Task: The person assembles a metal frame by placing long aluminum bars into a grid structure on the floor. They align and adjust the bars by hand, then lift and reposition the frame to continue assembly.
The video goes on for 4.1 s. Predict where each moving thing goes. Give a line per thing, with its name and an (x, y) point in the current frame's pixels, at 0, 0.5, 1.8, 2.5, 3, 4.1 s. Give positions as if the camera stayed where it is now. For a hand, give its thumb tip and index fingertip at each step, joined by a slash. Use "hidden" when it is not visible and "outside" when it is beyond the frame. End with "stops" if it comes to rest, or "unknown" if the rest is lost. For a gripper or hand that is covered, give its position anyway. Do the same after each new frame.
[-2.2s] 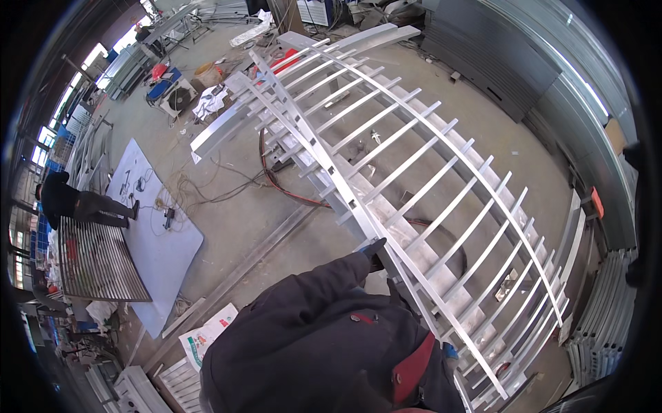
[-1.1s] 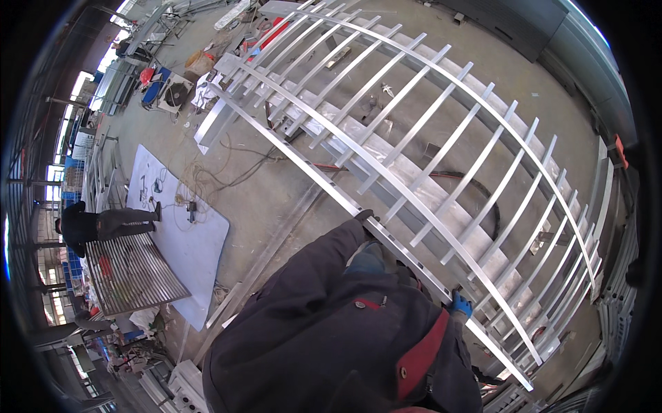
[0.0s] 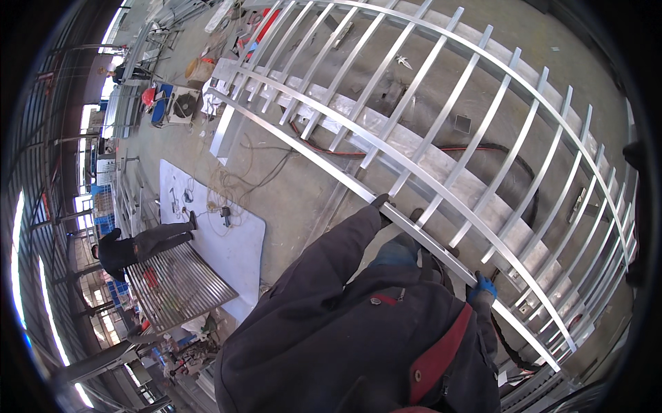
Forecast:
long aluminum rail with square holes: (419, 235) (417, 242) (566, 196) (580, 307) (578, 368) outside
left hand: (386, 194)/(385, 199) (378, 191)/(378, 196) (506, 255)/(508, 243) (515, 297)/(516, 288) (532, 306)/(533, 298) (490, 400)/(492, 391)
right hand: (468, 286)/(478, 272) (462, 283)/(469, 273) (522, 340)/(526, 337) (498, 376)/(493, 374) (505, 396)/(499, 394) outside

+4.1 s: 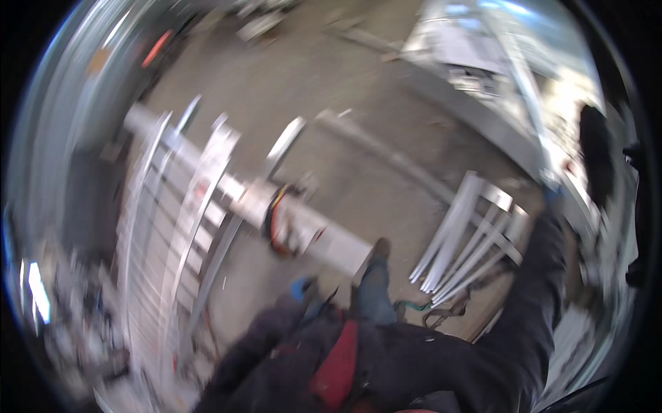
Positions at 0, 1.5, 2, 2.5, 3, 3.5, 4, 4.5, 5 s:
long aluminum rail with square holes: (522, 77) (497, 53) (448, 14) stops
short aluminum square bar: (194, 150) (194, 150) (194, 150) (194, 150) (194, 150) (194, 150) (194, 150) (194, 150) (206, 159)
left hand: (316, 288)/(315, 279) (298, 299)/(293, 292) (231, 268)/(232, 261) (206, 224)/(197, 215) (212, 219)/(207, 214) stops
right hand: (545, 180)/(555, 181) (558, 157)/(572, 160) (296, 225)/(307, 213) (222, 218)/(235, 204) (222, 222)/(231, 213) (229, 226)/(239, 218) (227, 225)/(238, 219) (236, 192)/(244, 179) (245, 199)/(254, 188)

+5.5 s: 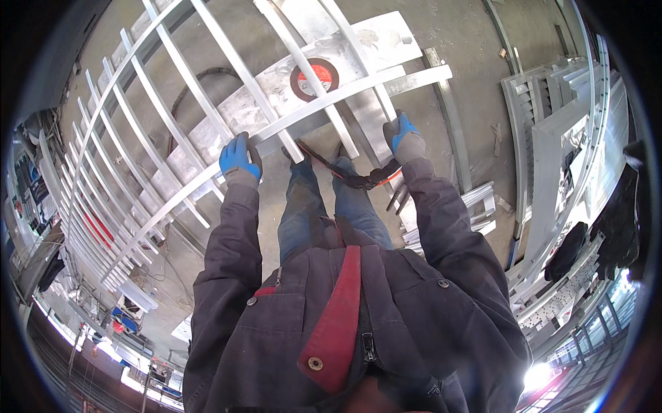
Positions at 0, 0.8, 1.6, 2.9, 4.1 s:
short aluminum square bar: (238, 64) (229, 58) (242, 78) stops
short aluminum square bar: (193, 86) (193, 86) (204, 102) (178, 132) (178, 132)
short aluminum square bar: hidden (127, 156) (127, 156) (127, 156) (145, 149)
left hand: (252, 147)/(247, 133) (263, 146)/(254, 132) (231, 166)/(223, 153) (176, 210)/(169, 199) (167, 215)/(160, 204)
right hand: (389, 123)/(402, 110) (304, 173)/(317, 171) (262, 182)/(272, 173) (208, 214)/(220, 196) (180, 211)/(194, 206)

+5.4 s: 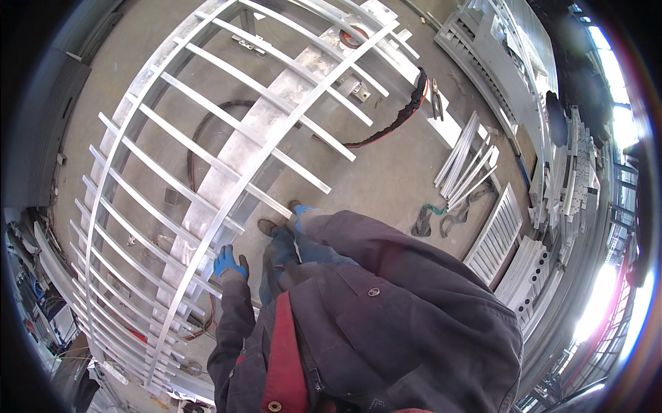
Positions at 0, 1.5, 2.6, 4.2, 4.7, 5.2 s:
short aluminum square bar: (355, 8) (355, 8) (389, 33) (301, 10) (301, 10) hidden
short aluminum square bar: (184, 142) (209, 171) stops
short aluminum square bar: (153, 211) (153, 211) (153, 211) (153, 211) (153, 211) (175, 206)
left hand: (241, 257)/(228, 245) (280, 262)/(272, 260) (283, 266)/(276, 266) (223, 235)/(213, 224) (196, 287)/(187, 281) (201, 265)/(192, 260)
right hand: (290, 224)/(298, 217) (381, 82)/(389, 71) (416, 58)/(425, 53) (267, 241)/(276, 234) (240, 265)/(246, 245) (240, 265)/(246, 256)

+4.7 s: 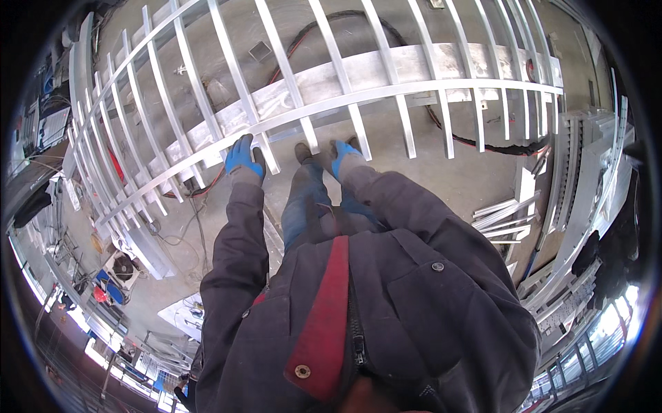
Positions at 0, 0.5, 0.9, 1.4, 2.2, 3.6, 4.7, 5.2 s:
short aluminum square bar: (279, 54) (288, 55) (294, 55) (291, 60) (291, 60) hidden hidden hidden
left hand: (256, 146)/(250, 133) (275, 129)/(270, 116) (275, 128)/(271, 115) (226, 154)/(219, 142) (207, 182)/(198, 166) (210, 270)/(204, 264) (168, 250)/(165, 242) (171, 256)/(170, 249)
right hand: (323, 156)/(337, 142) (315, 156)/(325, 152) (320, 167)/(332, 161) (313, 169)/(324, 154) (252, 180)/(273, 159) (217, 204)/(231, 191) (174, 206)/(187, 194) (189, 211)/(200, 206)

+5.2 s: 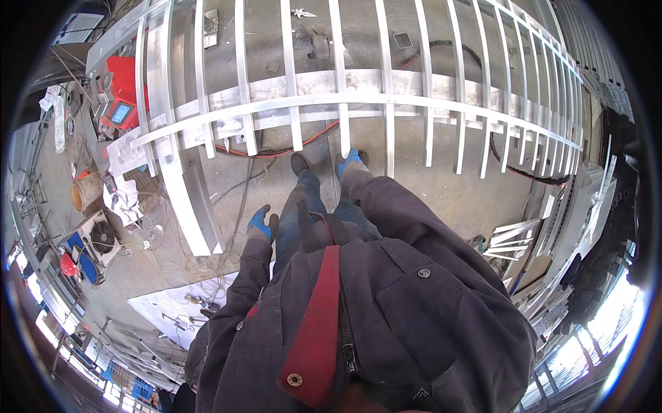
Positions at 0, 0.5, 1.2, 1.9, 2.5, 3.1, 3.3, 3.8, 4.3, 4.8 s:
short aluminum square bar: (337, 43) (334, 38) (271, 30) stops
short aluminum square bar: (289, 46) (289, 46) (284, 45) (223, 53) stops
short aluminum square bar: (168, 67) (168, 67) (168, 67) (168, 67) (168, 67) (168, 67) (168, 67) (168, 67) (159, 88) (158, 85)
left hand: (274, 216)/(266, 207) (267, 177)/(262, 167) (268, 194)/(263, 185) (262, 155)/(250, 147) (269, 164)/(262, 163) (222, 149)/(213, 148) (226, 153)/(206, 141) (234, 172)/(224, 170) (194, 159)/(180, 158) (200, 179)/(194, 182)
right hand: (338, 158)/(350, 157) (334, 157)/(351, 141) (294, 146)/(312, 142) (296, 168)/(311, 167) (313, 117)/(311, 88) (316, 118)/(312, 88) (316, 118)/(312, 87) (318, 107)/(313, 90) (318, 106)/(315, 88) (324, 107)/(320, 92)

